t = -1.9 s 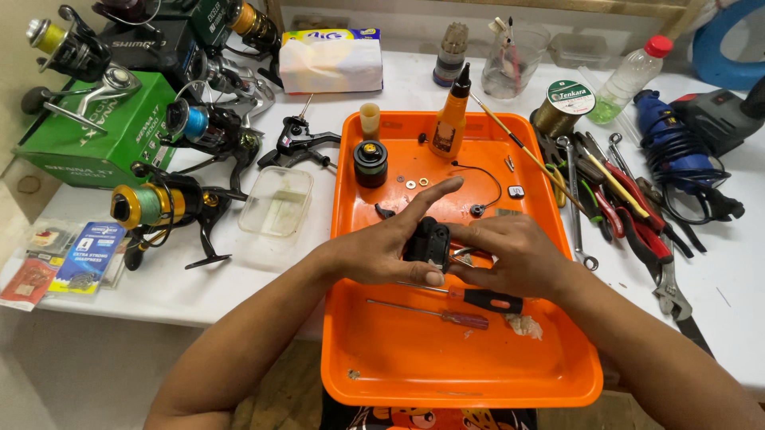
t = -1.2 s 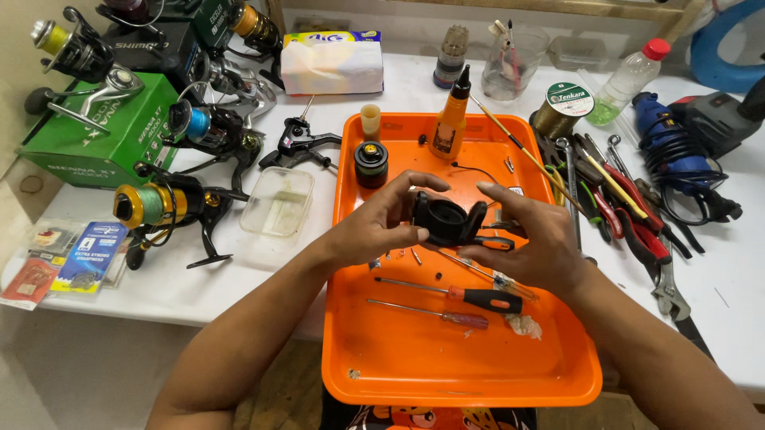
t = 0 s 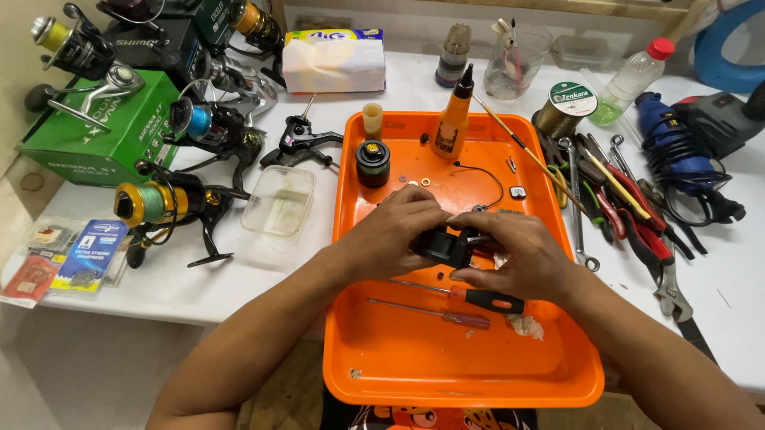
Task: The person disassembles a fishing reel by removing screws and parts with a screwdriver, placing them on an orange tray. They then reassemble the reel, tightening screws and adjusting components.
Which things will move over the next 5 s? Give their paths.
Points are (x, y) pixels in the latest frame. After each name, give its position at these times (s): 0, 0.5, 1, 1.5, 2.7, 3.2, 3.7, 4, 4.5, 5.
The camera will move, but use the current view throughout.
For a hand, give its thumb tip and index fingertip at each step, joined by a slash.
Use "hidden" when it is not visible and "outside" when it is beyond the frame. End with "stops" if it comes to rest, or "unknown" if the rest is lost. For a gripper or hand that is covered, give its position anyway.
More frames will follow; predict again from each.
black fishing reel rotor: (442, 247) (431, 226) (402, 194) (397, 193) (393, 184) (408, 211) (414, 221) (415, 218) stops
small black and orange screwdriver with brass collar: (493, 243) (493, 243) (493, 243) (493, 243) (493, 243) (491, 232) (489, 225) (483, 225) (476, 222) (475, 222)
left hand: (446, 257)/(450, 230) (456, 261)/(448, 220) (420, 204)/(433, 185) (408, 198)/(427, 191) (417, 196)/(423, 185) (443, 231)/(434, 208) (448, 239)/(430, 221) (444, 232)/(423, 218) (440, 229)/(420, 217) (444, 225)/(415, 218)
right hand: (453, 274)/(455, 221) (518, 217)/(479, 192) (473, 222)/(473, 219) (465, 252)/(473, 241) (493, 238)/(496, 225) (491, 239)/(495, 228) (497, 229)/(489, 209) (492, 230)/(486, 213) (495, 224)/(486, 209) (492, 224)/(486, 209)

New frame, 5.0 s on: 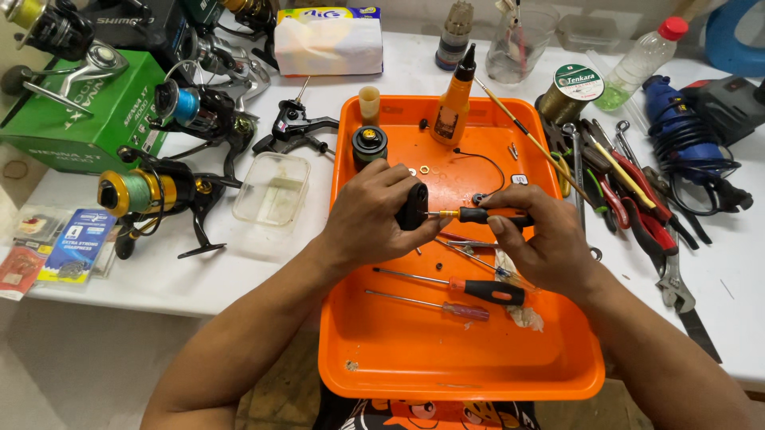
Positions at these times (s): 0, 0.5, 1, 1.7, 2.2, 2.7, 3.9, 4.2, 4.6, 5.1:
small black and orange screwdriver with brass collar: (479, 216) (479, 223) (477, 222) (483, 219) (483, 222) (472, 224) (472, 227) stops
left hand: (445, 217)/(413, 209) (449, 223)/(412, 203) (450, 224)/(413, 198) (453, 229)/(413, 201) (453, 230)/(411, 207) (448, 234)/(411, 196) (427, 220)/(414, 200) stops
right hand: (495, 215)/(488, 199) (494, 220)/(486, 209) (478, 227)/(478, 217) (489, 218)/(476, 196) (493, 220)/(478, 196) (479, 227)/(463, 211) (498, 218)/(471, 201) (476, 237)/(469, 203) (497, 217)/(473, 197) (488, 233)/(469, 196)

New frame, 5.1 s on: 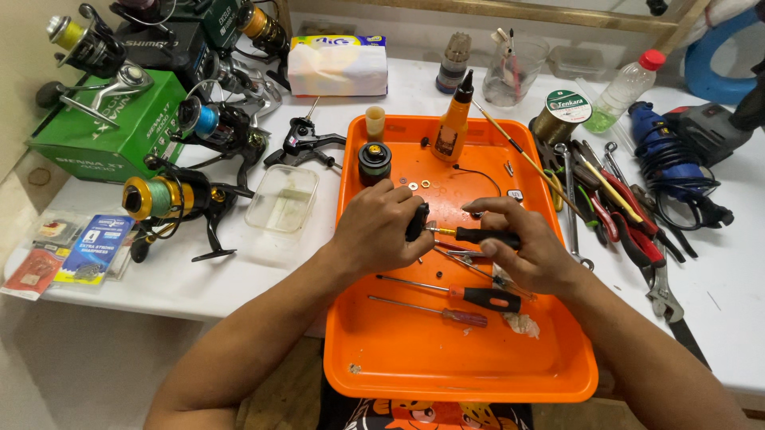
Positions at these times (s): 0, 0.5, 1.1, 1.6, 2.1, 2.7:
black fishing reel rotor: (416, 221) (418, 222) (418, 223) (417, 219) (388, 194) (307, 145)
small black and orange screwdriver with brass collar: (475, 235) (475, 236) (483, 211) (434, 237) (433, 207) (372, 230)
left hand: (429, 230)/(418, 212) (429, 232)/(417, 214) (435, 227)/(417, 217) (428, 229)/(408, 217) (407, 198)/(387, 193) (329, 137)/(308, 161)
right hand: (485, 240)/(468, 205) (474, 246)/(464, 216) (496, 221)/(474, 196) (433, 238)/(429, 225) (426, 212)/(425, 199) (376, 240)/(365, 228)

